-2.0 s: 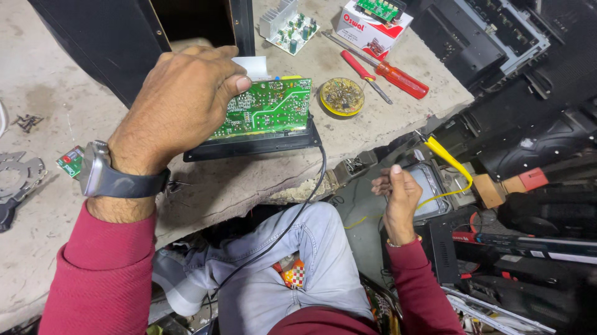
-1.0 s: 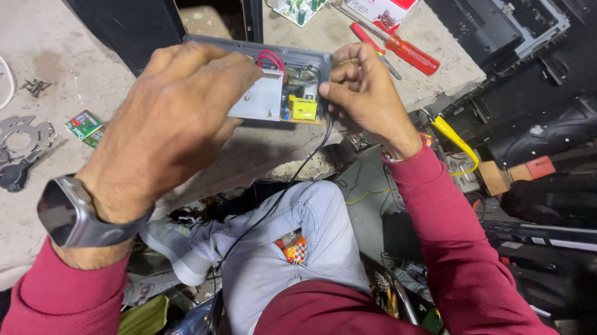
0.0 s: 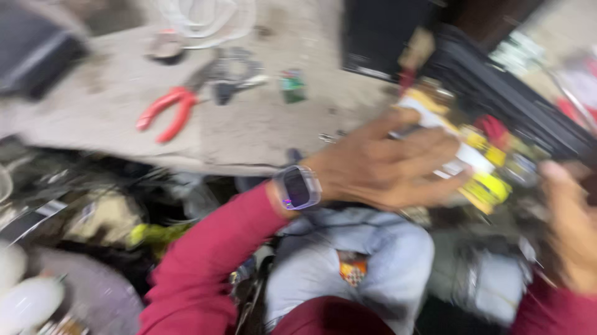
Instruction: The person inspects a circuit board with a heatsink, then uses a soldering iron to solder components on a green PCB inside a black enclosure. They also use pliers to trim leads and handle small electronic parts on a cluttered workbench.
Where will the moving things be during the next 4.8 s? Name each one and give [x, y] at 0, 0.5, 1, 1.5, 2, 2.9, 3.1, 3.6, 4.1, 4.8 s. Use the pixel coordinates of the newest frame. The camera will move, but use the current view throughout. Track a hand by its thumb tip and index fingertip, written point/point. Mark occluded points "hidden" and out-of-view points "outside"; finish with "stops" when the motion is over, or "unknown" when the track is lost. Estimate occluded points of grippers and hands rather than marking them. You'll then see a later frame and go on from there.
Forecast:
circuit board with heatsink and black panel: [480, 128] [444, 115] [486, 144] stops
small black diode with wire leads: hidden hidden [347, 143] [358, 151] [440, 249] [458, 236] [459, 235] [457, 236] [481, 241] outside
left hand: [450, 185]/[484, 169] [399, 152]/[423, 130] [336, 136]/[336, 128] [349, 155]/[347, 149] [432, 250]/[438, 238] [445, 236]/[450, 230] [444, 237]/[449, 230] [442, 239]/[446, 230] [445, 239]/[449, 229] [412, 227]/[411, 218]
right hand: [507, 144]/[549, 126] [525, 175]/[555, 162] [592, 213]/outside [593, 252]/outside [417, 264]/[440, 261] [455, 241]/[466, 235] [457, 241]/[467, 233] [457, 242]/[470, 235] [489, 245]/[496, 242] outside

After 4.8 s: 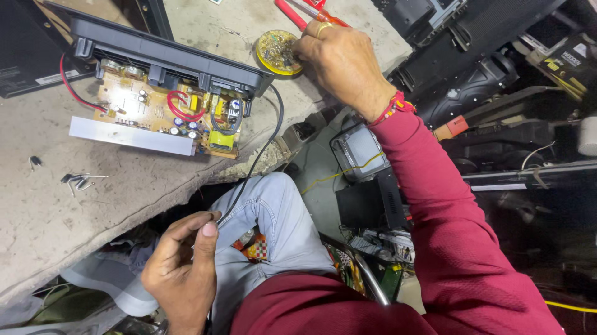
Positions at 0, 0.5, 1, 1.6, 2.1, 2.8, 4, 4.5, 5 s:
small black diode with wire leads: [295, 54] [307, 136] [255, 205] [235, 212] [229, 205] [250, 204] [253, 205] [255, 205] [260, 206]
yellow soldering iron: [377, 116] [377, 116] [377, 116] [377, 116] [385, 105] [325, 172] [320, 173] stops
left hand: [213, 225]/[208, 218] [254, 217]/[248, 201] [259, 217]/[250, 203] [233, 219]/[235, 210] [224, 211]/[228, 204] [247, 208]/[247, 201] [250, 210]/[251, 203] [252, 209]/[254, 203] [257, 210]/[260, 205]
right hand: [310, 60]/[299, 46] [316, 135]/[316, 127] [265, 208]/[262, 202] [315, 174]/[305, 159] [404, 89]/[389, 89] [334, 156]/[329, 172] [326, 159]/[322, 174] stops

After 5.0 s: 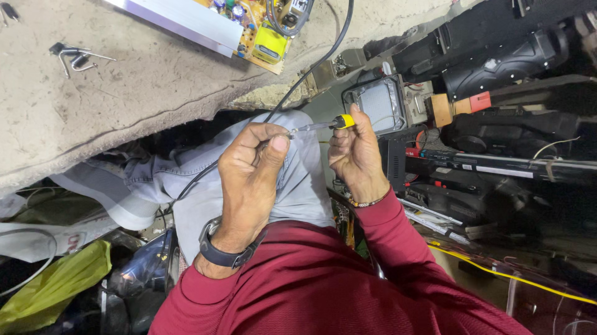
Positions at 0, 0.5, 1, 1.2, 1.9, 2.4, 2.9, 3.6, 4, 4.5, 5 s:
small black diode with wire leads: [290, 136] [288, 137] [259, 143] [260, 152] [276, 119] hidden hidden [168, 213] [116, 232] [90, 243] [77, 250]
yellow soldering iron: [346, 121] [361, 118] [484, 81] [468, 68] [336, 80] stops
left hand: [285, 140]/[287, 137] [284, 141]/[285, 137] [253, 149]/[221, 124] [256, 160]/[220, 136] [266, 132]/[240, 109] [235, 193]/[240, 175] [223, 209]/[233, 207] [164, 217]/[172, 211] [105, 238]/[105, 228] [75, 250]/[61, 243] [65, 261]/[52, 253]
right hand: [356, 106]/[346, 121] [373, 105]/[364, 118] [506, 72]/[484, 72] [491, 54]/[465, 56] [350, 92]/[358, 85] [438, 32]/[448, 27] [265, 144]/[267, 135] [208, 191]/[210, 182] unknown

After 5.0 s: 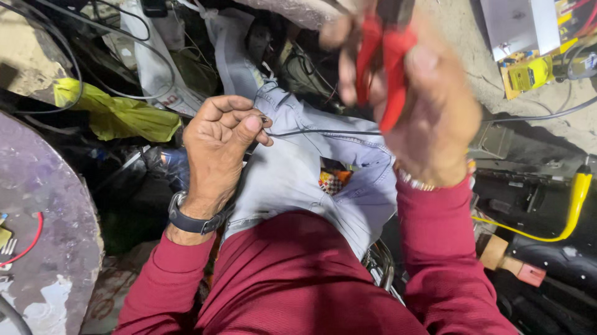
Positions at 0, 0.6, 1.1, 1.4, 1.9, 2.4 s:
small black diode with wire leads: [264, 120] [336, 142] [342, 150] [342, 153] [349, 154] [357, 152]
red-handled pliers: [387, 47] [370, 166] stops
left hand: [255, 119]/[248, 106] [331, 139]/[339, 136] [335, 150]/[345, 147] [338, 151]/[347, 150] [341, 150]/[342, 172] [349, 150]/[347, 172]
right hand: [453, 38]/outside [361, 189]/[369, 154] [365, 179]/[376, 157] [365, 177]/[374, 158] [359, 177]/[370, 167] [362, 174]/[368, 167]

